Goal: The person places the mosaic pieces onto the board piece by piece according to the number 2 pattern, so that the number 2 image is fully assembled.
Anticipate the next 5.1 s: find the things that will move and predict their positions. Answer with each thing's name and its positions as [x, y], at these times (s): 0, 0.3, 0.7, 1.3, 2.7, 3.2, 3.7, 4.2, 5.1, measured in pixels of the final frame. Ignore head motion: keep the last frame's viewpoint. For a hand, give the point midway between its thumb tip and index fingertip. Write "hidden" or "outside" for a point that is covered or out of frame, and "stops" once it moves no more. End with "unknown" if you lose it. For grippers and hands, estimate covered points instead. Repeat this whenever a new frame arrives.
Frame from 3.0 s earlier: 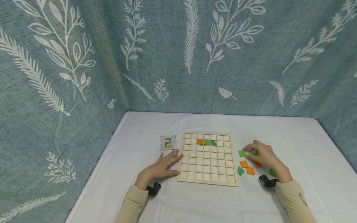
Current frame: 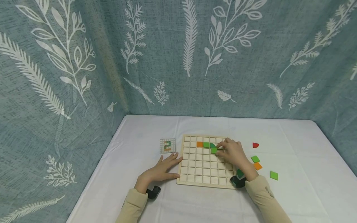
right hand: [207, 150] [207, 150] [207, 150] [207, 150] [219, 152] [224, 157] [228, 163] [231, 169] [231, 171]

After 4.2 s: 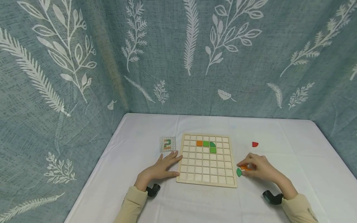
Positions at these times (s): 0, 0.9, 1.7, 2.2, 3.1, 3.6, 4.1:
dark green quarter-circle tile: [239, 172] [239, 173] [235, 168] [229, 161] [220, 152] stops
right hand: [231, 168] [231, 170] [227, 167] [221, 161] [213, 153] stops

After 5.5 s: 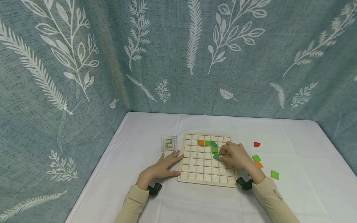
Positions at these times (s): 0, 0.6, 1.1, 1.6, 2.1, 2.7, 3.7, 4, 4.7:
right hand: [211, 156] [208, 154] [207, 154] [206, 155] [206, 154] [212, 153] [231, 154] [236, 154] [246, 156]

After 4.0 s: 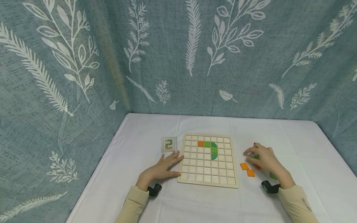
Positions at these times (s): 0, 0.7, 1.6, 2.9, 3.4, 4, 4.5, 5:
light green square tile: [255, 157] [256, 159] [256, 157] [243, 155] [235, 154] [223, 154] [216, 153] [211, 154]
right hand: [236, 155] [246, 157] [249, 157] [236, 154] [228, 154] [216, 153] [210, 153] [205, 153]

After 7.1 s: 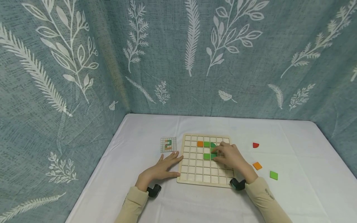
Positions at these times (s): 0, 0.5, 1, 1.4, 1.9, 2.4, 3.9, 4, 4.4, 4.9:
red quarter-circle tile: [255, 145] [255, 145] [255, 145] [255, 145] [255, 145] [255, 145] [258, 144] [258, 144] [256, 142] [249, 141]
right hand: [205, 155] [209, 154] [218, 149] [230, 144] [242, 142] [245, 144] [249, 145] [249, 145] [248, 143] [241, 141]

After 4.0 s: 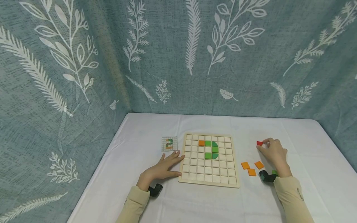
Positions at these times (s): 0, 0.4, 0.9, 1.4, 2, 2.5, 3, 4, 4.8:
red quarter-circle tile: [259, 143] [258, 142] [251, 140] [242, 141] [233, 142] [224, 145] [218, 148] [208, 153] [207, 154]
right hand: [251, 144] [249, 142] [243, 140] [234, 140] [224, 141] [217, 144] [209, 146] [200, 152] [201, 152]

